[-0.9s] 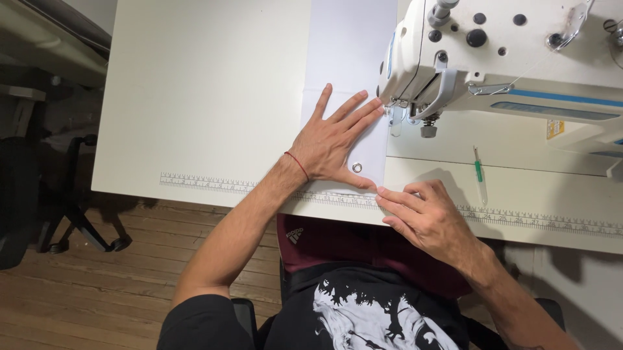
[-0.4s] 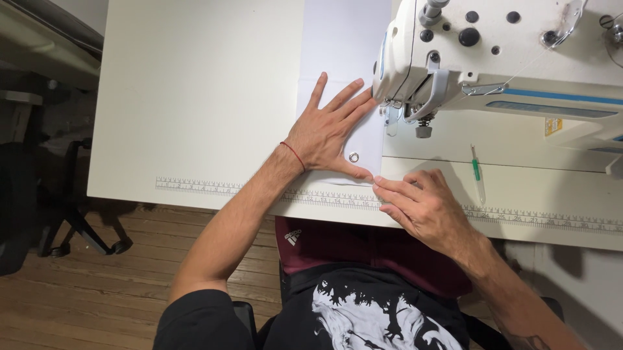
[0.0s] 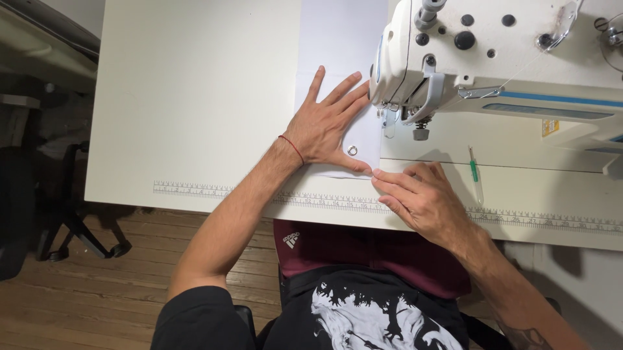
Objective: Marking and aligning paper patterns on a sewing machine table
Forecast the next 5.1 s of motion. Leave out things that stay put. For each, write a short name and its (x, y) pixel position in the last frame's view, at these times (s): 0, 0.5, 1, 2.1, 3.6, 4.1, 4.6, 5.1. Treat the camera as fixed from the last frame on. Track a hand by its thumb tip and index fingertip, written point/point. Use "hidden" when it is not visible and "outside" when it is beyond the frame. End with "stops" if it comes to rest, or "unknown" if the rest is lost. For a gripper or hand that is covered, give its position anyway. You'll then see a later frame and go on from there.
white rectangular pattern strip: (337, 70) (338, 58) (340, 49) (342, 33) (340, 17) (342, 12) (338, 20) (279, 27)
green seam ripper: (475, 173) (475, 173) (475, 173) (475, 173) (475, 173) (475, 173) (473, 178) (473, 190)
left hand: (374, 173)/(376, 93) (371, 162)/(374, 77) (372, 151)/(375, 68) (373, 132)/(383, 79) (372, 116)/(378, 64) (373, 114)/(378, 61) (372, 113)/(379, 64) (352, 126)/(344, 72)
right hand: (380, 198)/(372, 182) (382, 185)/(376, 170) (383, 174)/(378, 156) (385, 160)/(380, 136) (555, 192)/(613, 170) (564, 193)/(621, 177) (473, 194)/(481, 177) (473, 203)/(480, 193)

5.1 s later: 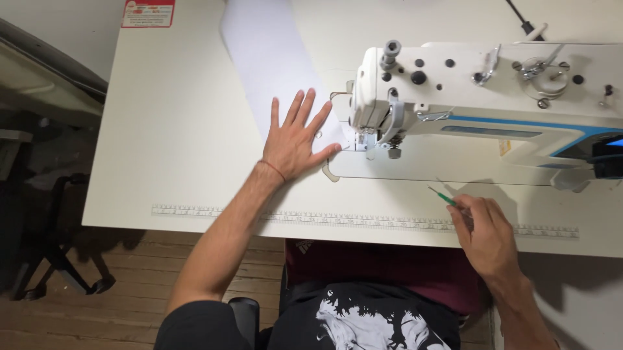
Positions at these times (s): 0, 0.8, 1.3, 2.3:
white rectangular pattern strip: (275, 66) (196, 164) stops
green seam ripper: (449, 200) (325, 177) (321, 173) (317, 174)
left hand: (340, 147)/(331, 102) (294, 175)/(285, 150) (292, 170)/(290, 155) (290, 169)/(286, 158)
right hand: (449, 212)/(455, 203) (324, 184)/(325, 176) (320, 178)/(317, 171) (317, 182)/(314, 177)

